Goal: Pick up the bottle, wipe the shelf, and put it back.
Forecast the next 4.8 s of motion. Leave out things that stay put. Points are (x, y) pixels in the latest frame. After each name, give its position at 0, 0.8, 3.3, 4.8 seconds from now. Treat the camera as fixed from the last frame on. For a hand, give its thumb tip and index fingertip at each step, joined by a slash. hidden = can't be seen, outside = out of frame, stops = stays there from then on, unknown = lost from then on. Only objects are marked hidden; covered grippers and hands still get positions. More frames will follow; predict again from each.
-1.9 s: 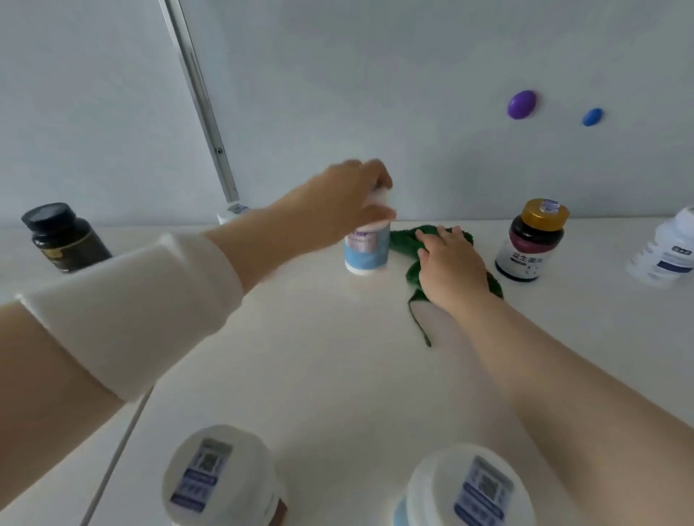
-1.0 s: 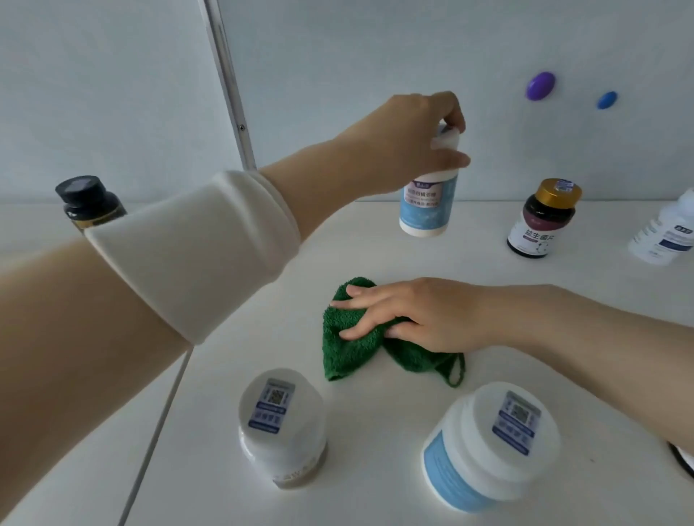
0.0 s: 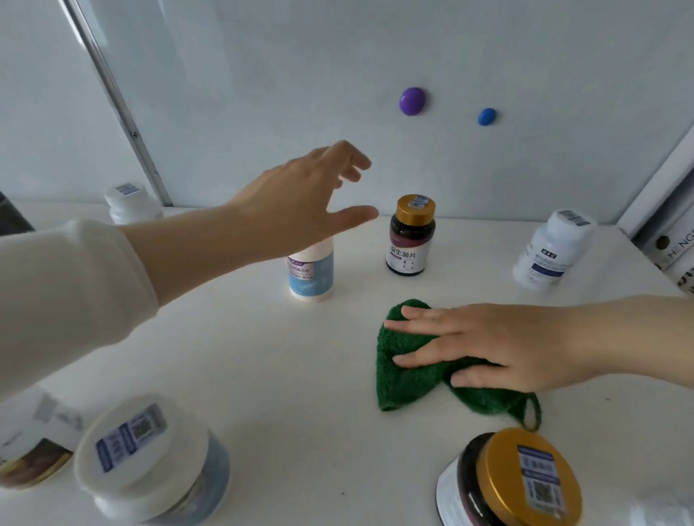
green cloth: (434, 367) (412, 239) hidden outside
dark bottle with gold cap: (411, 235) (391, 148) (416, 251) (416, 251)
dark bottle with gold cap: (507, 483) (507, 483) hidden outside
left hand: (380, 210)/(370, 164) (415, 126)/(405, 87) unknown
right hand: (443, 385)/(390, 368) (403, 238)/(386, 216) unknown

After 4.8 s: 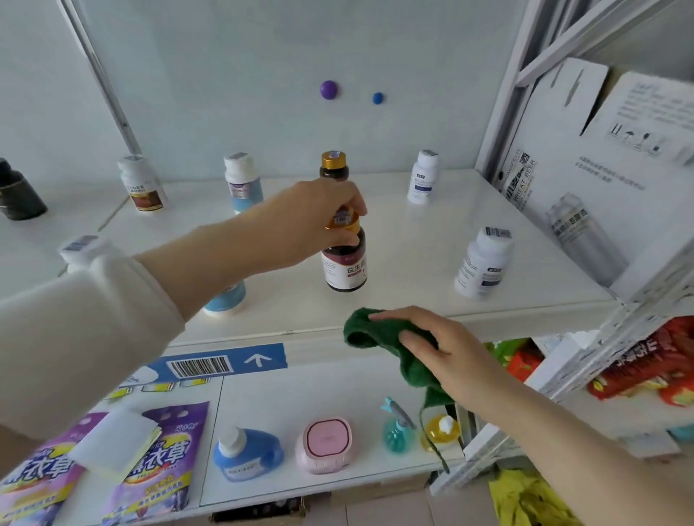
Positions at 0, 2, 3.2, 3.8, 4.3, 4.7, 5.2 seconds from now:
green cloth: (401, 342) (463, 282) (482, 223) (478, 220) (443, 180) (424, 184) (440, 194)
dark bottle with gold cap: (344, 252) (377, 263) stops
white bottle with navy stripe: (484, 262) (414, 168) (475, 257) stops
white bottle with navy stripe: (423, 177) (423, 177) (423, 177) (423, 177) (418, 141) (410, 115) (424, 129)
left hand: (360, 231)/(366, 207) (441, 138)/(444, 115) (510, 240)/(515, 216) (458, 164)/(456, 134) (429, 125)/(418, 119) (423, 94)/(411, 86) (441, 111)/(428, 102)
right hand: (395, 330)/(369, 322) (458, 282)/(437, 274) (483, 214)/(468, 202) (476, 210)/(461, 198) (436, 179)/(432, 169) (422, 179)/(411, 169) (439, 188)/(424, 177)

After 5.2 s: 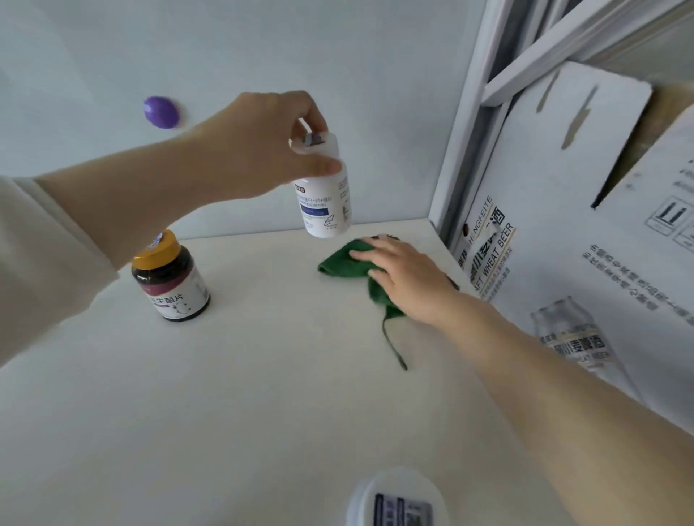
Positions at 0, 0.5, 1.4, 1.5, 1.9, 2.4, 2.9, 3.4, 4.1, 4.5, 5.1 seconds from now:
green cloth: (371, 271) (439, 312) (498, 480) outside outside hidden hidden hidden hidden outside (459, 459)
white bottle with navy stripe: (321, 187) (341, 251) (337, 273) stops
left hand: (343, 160)/(325, 139) (365, 237)/(351, 208) outside/(523, 449) outside/(538, 464) unknown
right hand: (368, 264)/(348, 244) (438, 307)/(416, 277) (470, 477)/(437, 409) outside/(457, 478) outside outside unknown

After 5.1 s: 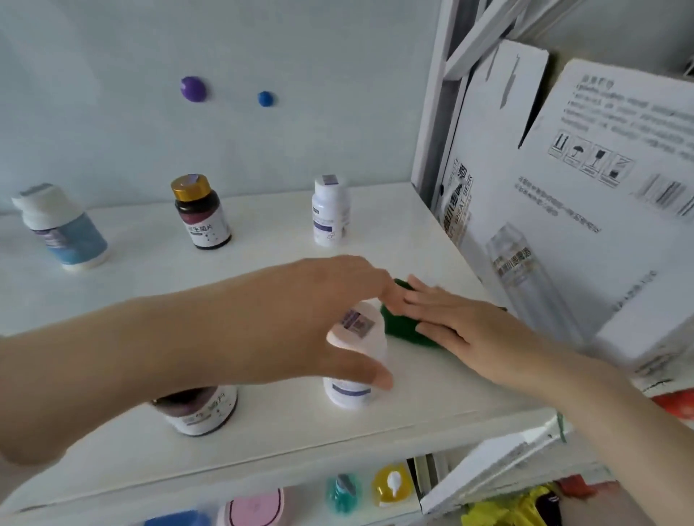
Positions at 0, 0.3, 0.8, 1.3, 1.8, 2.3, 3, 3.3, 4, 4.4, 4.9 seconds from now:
green cloth: (412, 320) (387, 229) (378, 258) (307, 247) (355, 215) (399, 205) (396, 303) (444, 308) (449, 318) (464, 341) (422, 489)
white bottle with navy stripe: (354, 358) (354, 358) (354, 358) (354, 358) (354, 358) (354, 358) (354, 358) (328, 327) (337, 307) (358, 327) (365, 334)
white bottle with navy stripe: (331, 210) (331, 210) (315, 199) (288, 159) (295, 177) (315, 206) (314, 200) stops
left hand: (429, 388)/(440, 316) (358, 188)/(366, 154) (337, 188)/(343, 174) (307, 137)/(302, 118) (315, 157)/(312, 140) (334, 192)/(333, 173) (419, 389)/(440, 298) (372, 338)/(394, 294) (370, 295)/(368, 256) (401, 321)/(396, 281) (421, 318)/(411, 258)
right hand: (409, 321)/(384, 280) (383, 220)/(372, 201) (372, 263)/(347, 238) (306, 250)/(281, 223) (356, 217)/(342, 192) (405, 207)/(394, 181) (394, 286)/(370, 255) (448, 314)/(427, 272) (438, 327)/(432, 287) (476, 353)/(454, 308) (429, 465)/(396, 422)

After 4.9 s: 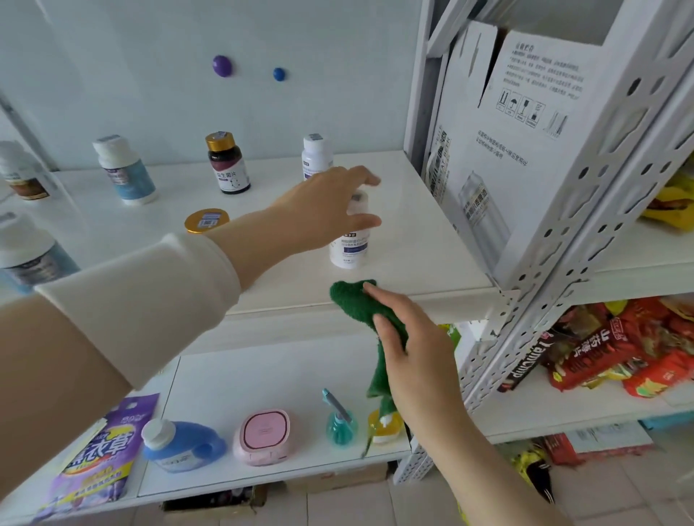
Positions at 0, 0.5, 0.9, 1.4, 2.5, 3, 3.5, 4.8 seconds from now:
green cloth: (374, 320) (268, 202) (177, 193) (149, 262) (170, 191) (135, 191) (135, 209) (74, 221)
white bottle with light blue label: (125, 170) (125, 170) (125, 170) (125, 170) (92, 121) (69, 135) (98, 172) (116, 156)
left hand: (383, 216)/(380, 180) (167, 185)/(173, 168) (74, 229)/(106, 217) (38, 228)/(72, 232) (108, 135)/(122, 130) (69, 110)/(85, 100) (98, 146)/(113, 136) (8, 157)/(18, 133)
right hand: (379, 305)/(359, 278) (267, 172)/(252, 146) (147, 179)/(129, 170) (139, 281)/(99, 248) (152, 194)/(141, 171) (117, 186)/(102, 168) (138, 221)/(107, 195) (66, 230)/(44, 201)

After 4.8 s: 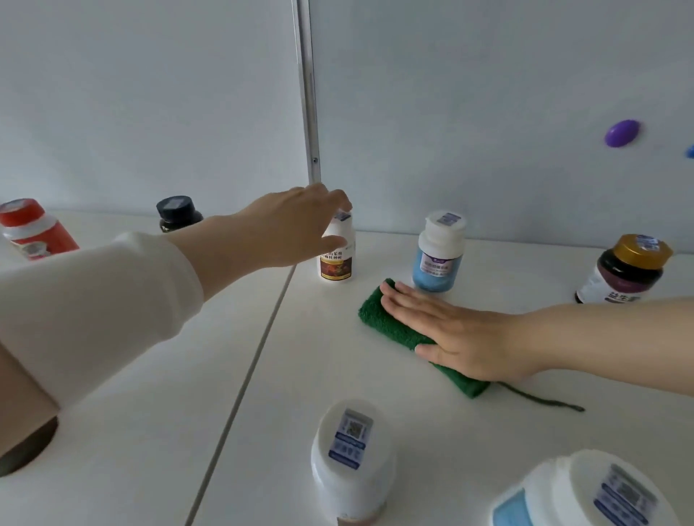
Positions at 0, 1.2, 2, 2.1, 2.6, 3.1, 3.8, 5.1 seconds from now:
green cloth: (418, 338) (317, 328) (263, 297) (249, 288) (158, 325) (96, 358) (13, 340) outside
black bottle with gold-marked label: (179, 214) (179, 214) (179, 214) (180, 237) (181, 240) (180, 240) (170, 230) (170, 230)
red and white bottle with red cap: (37, 230) (37, 230) hidden hidden hidden hidden (46, 241) hidden
left hand: (347, 236)/(349, 202) (350, 231)/(354, 207) (199, 230)/(217, 199) (187, 228)/(207, 204) (192, 225)/(216, 204) (188, 226)/(215, 202) (26, 223)/(63, 205) unknown
right hand: (409, 350)/(374, 298) (314, 331)/(277, 293) (251, 304)/(227, 268) (234, 300)/(214, 259) (157, 344)/(125, 300) (103, 362)/(49, 330) (26, 351)/outside outside

